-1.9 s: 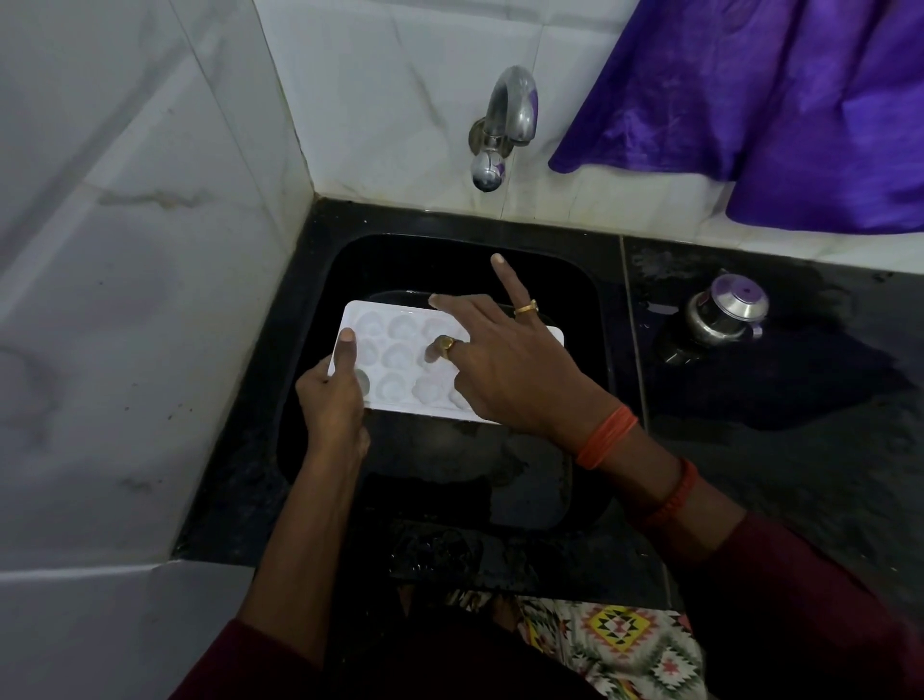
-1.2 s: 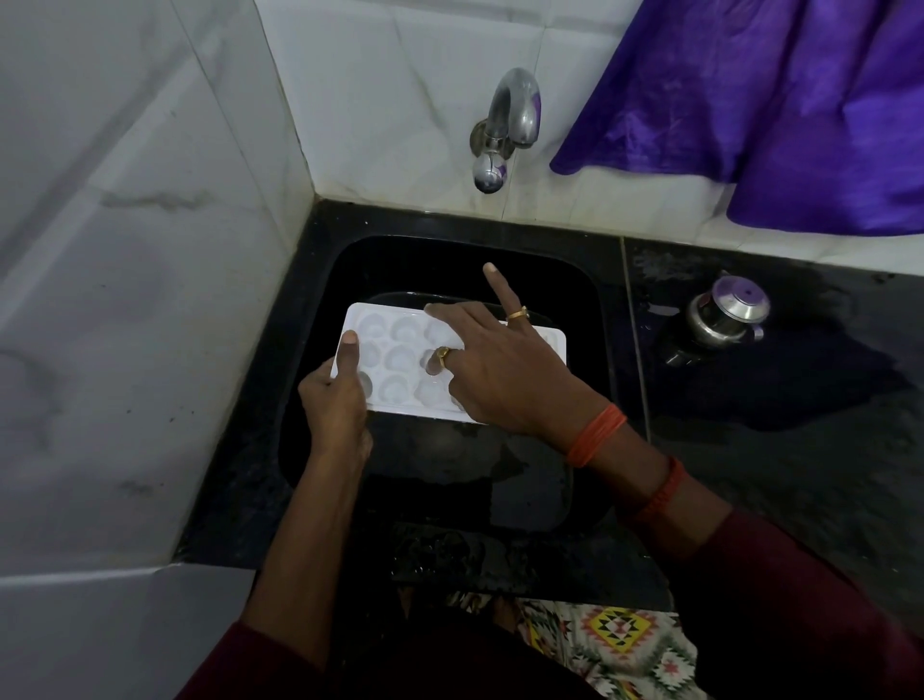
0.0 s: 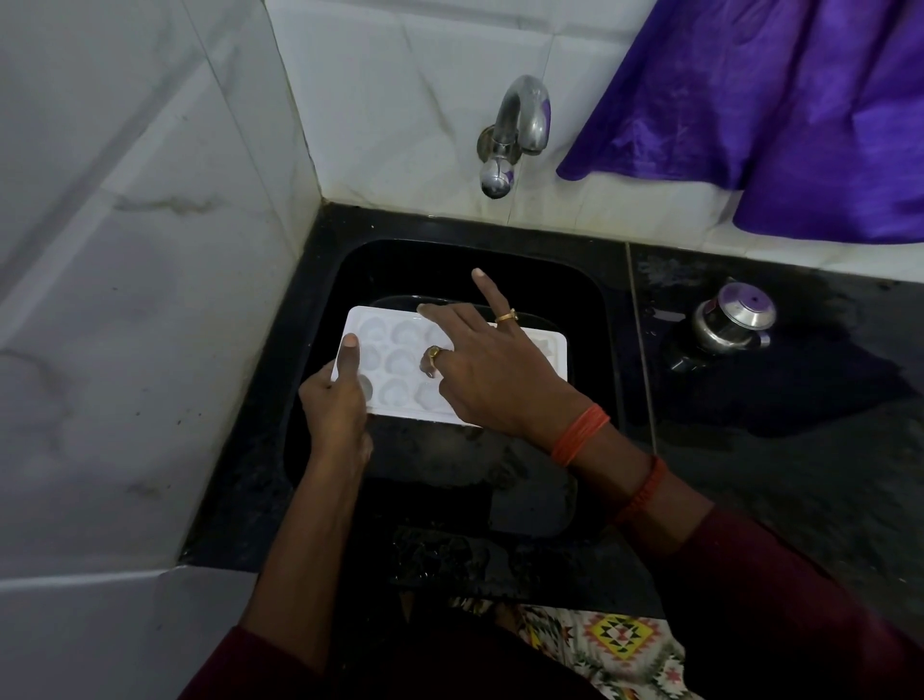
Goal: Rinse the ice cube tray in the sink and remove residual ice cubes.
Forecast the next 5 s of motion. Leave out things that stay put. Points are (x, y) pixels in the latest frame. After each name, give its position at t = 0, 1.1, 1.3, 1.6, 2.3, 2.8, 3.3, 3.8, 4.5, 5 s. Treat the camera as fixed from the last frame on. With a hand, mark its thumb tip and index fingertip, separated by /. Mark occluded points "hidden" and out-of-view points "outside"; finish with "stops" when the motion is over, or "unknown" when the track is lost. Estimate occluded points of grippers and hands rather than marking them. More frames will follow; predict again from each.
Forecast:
right hand: (450, 369)/(443, 366) (447, 349)/(453, 347) (456, 354)/(447, 349) (458, 351)/(453, 348) (474, 352)/(463, 349) (476, 338)/(458, 325) (473, 339)/(462, 331) (467, 333)/(463, 332) stops

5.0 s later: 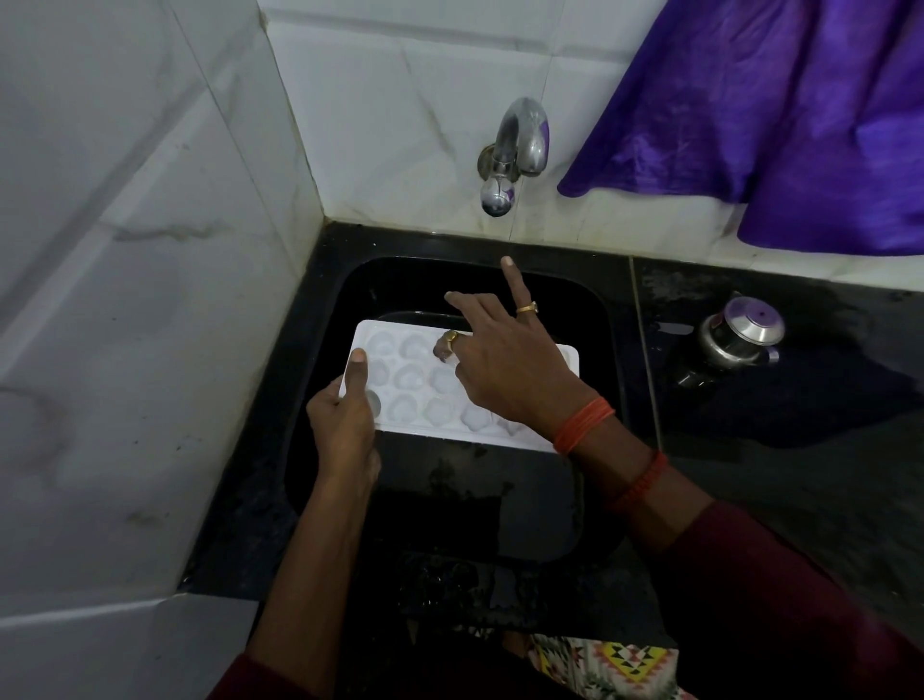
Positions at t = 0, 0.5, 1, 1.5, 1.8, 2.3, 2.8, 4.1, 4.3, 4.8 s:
right hand: (465, 356)/(467, 356) (464, 360)/(464, 350) (463, 349)/(447, 340) (443, 359)/(439, 355) (443, 349)/(449, 355) (441, 344)/(446, 353) (424, 347)/(420, 346) (444, 341)/(434, 345) (445, 363)/(429, 360) (443, 379)/(440, 381)

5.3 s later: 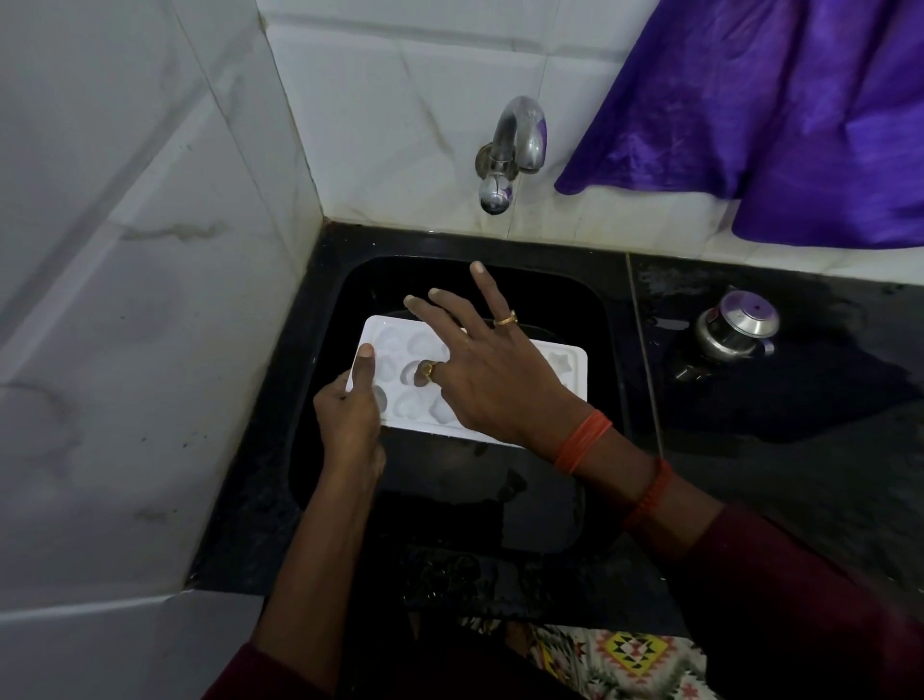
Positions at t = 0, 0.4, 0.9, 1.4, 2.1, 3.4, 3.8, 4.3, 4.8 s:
white ice cube tray: (471, 385) (472, 385) (470, 386) (474, 384) (473, 378) (458, 377) (456, 373) (457, 376) (462, 377)
left hand: (371, 347)/(389, 363) (372, 347)/(390, 366) (370, 348)/(389, 366) (374, 346)/(394, 362) (369, 346)/(390, 366) (348, 348)/(369, 367) (346, 345)/(369, 364) (346, 348)/(368, 367) (355, 350)/(376, 366)
right hand: (436, 367)/(426, 370) (420, 358)/(423, 362) (418, 364)/(423, 369) (429, 373)/(430, 373) (416, 387)/(418, 398) (407, 389)/(416, 403) (408, 383)/(418, 399) (413, 392)/(418, 403) (411, 396)/(414, 404)

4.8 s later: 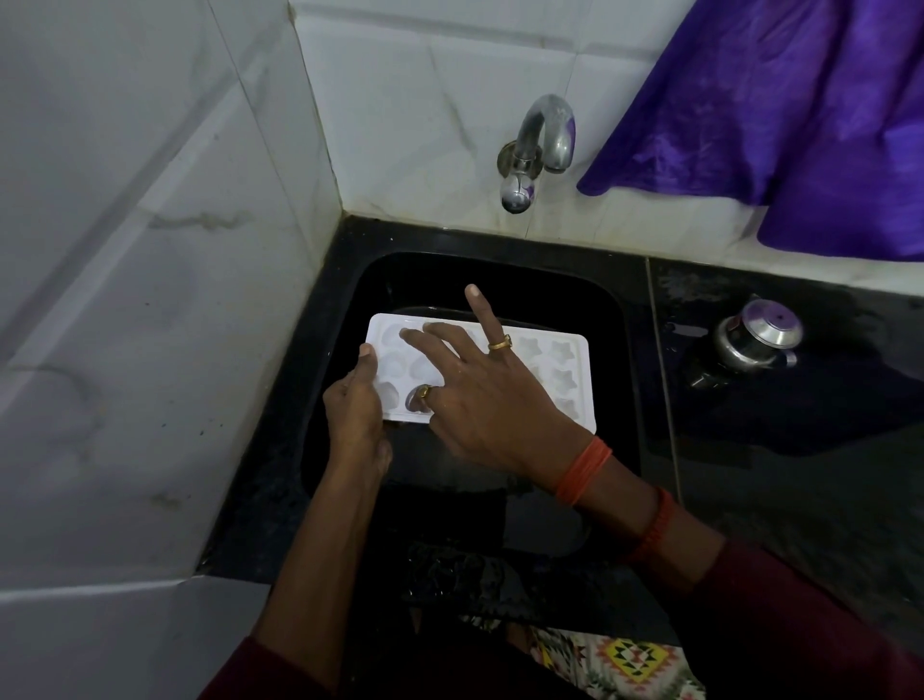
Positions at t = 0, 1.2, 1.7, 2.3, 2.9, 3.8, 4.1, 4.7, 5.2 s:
right hand: (429, 393)/(430, 401) (409, 379)/(411, 383) (403, 383)/(412, 389) (423, 367)/(415, 353) (414, 362)/(414, 360) (418, 353)/(406, 356) (428, 354)/(422, 356) (427, 348)/(418, 335) (418, 348)/(408, 334)

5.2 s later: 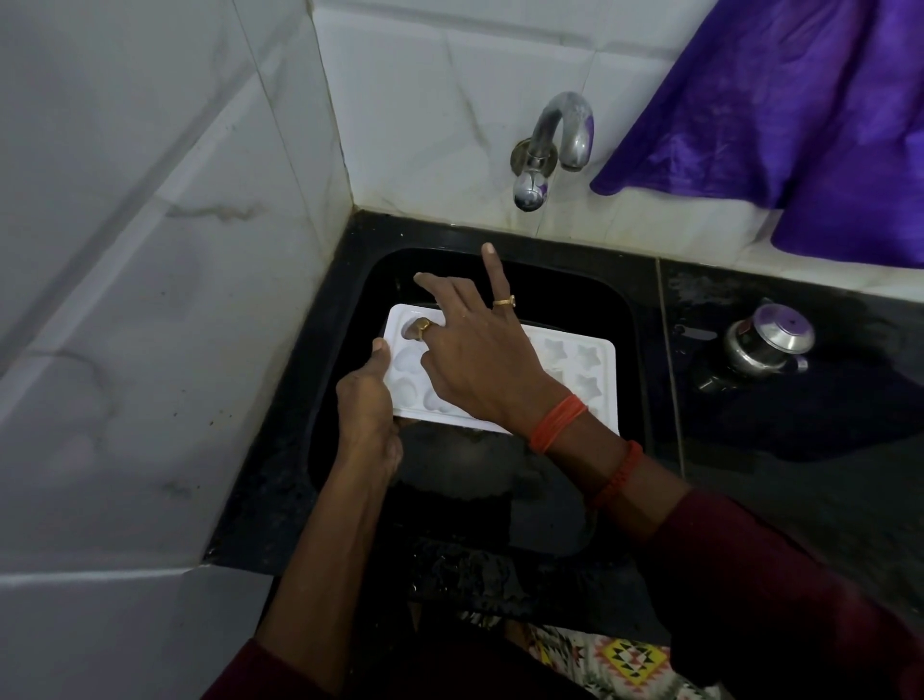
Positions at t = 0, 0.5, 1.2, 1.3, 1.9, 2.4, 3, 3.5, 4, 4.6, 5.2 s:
white ice cube tray: (500, 374) (499, 382) (498, 374) (496, 373) (479, 362) (496, 364) (490, 371) (495, 387) (489, 377) (493, 337) (497, 324)
left hand: (381, 337)/(402, 357) (382, 342)/(406, 362) (382, 336)/(404, 355) (382, 334)/(406, 352) (375, 336)/(400, 350) (389, 336)/(412, 350) (397, 353)/(418, 359) (410, 377)/(437, 396) (407, 350)/(422, 359) (414, 308)/(432, 316) (417, 302)/(434, 308)
right hand: (430, 344)/(420, 330) (444, 333)/(429, 333) (446, 346)/(432, 322) (433, 354)/(419, 316) (474, 355)/(489, 303) (425, 377)/(417, 328) (575, 355)/(557, 344) (567, 382)/(558, 390) (568, 374)/(559, 357) (561, 228)/(551, 242) (535, 183)/(522, 205)

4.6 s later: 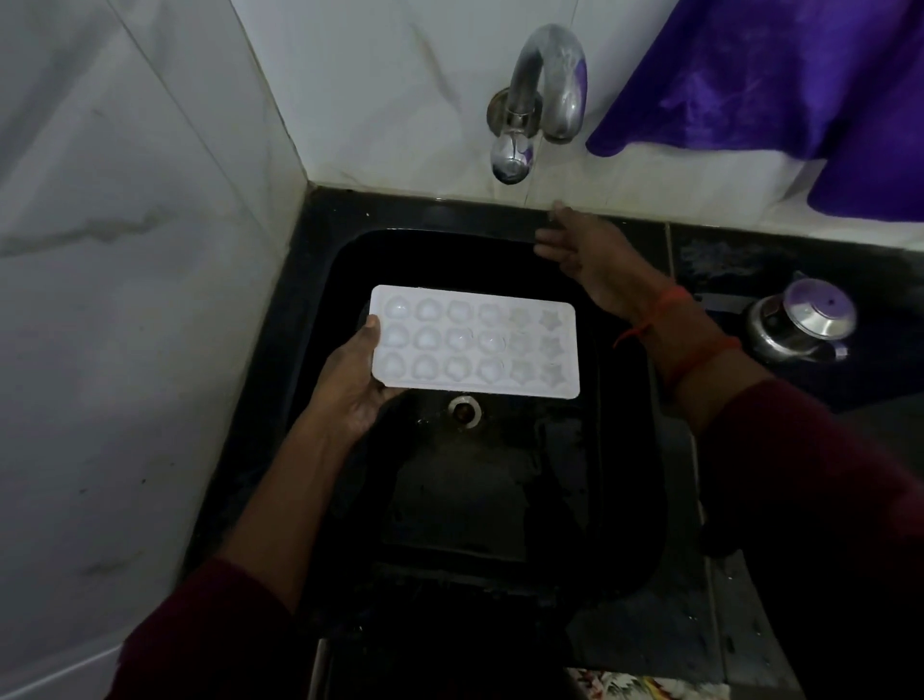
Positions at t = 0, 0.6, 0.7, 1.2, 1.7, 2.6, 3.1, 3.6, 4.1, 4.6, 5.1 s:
white ice cube tray: (475, 342) (479, 324) (483, 321) (493, 307) (498, 297) (490, 307) (494, 319) (522, 331) (542, 335) (529, 340) (486, 343)
left hand: (378, 315)/(402, 321) (382, 305)/(404, 309) (385, 303)/(409, 308) (397, 292)/(418, 297) (411, 290)/(433, 294) (399, 307)/(416, 313) (394, 314)/(423, 336) (436, 316)/(450, 323) (474, 326)/(481, 328) (451, 329)/(460, 332) (401, 327)/(410, 330)
right hand: (551, 205)/(540, 219) (516, 149)/(503, 176) (517, 151)/(507, 176) (515, 164)/(511, 176) (539, 262)/(549, 232) (513, 342)/(523, 279) (530, 299)/(550, 277) (557, 291)/(571, 271) (466, 335)/(469, 292) (454, 340)/(460, 294) (527, 318)/(532, 284)

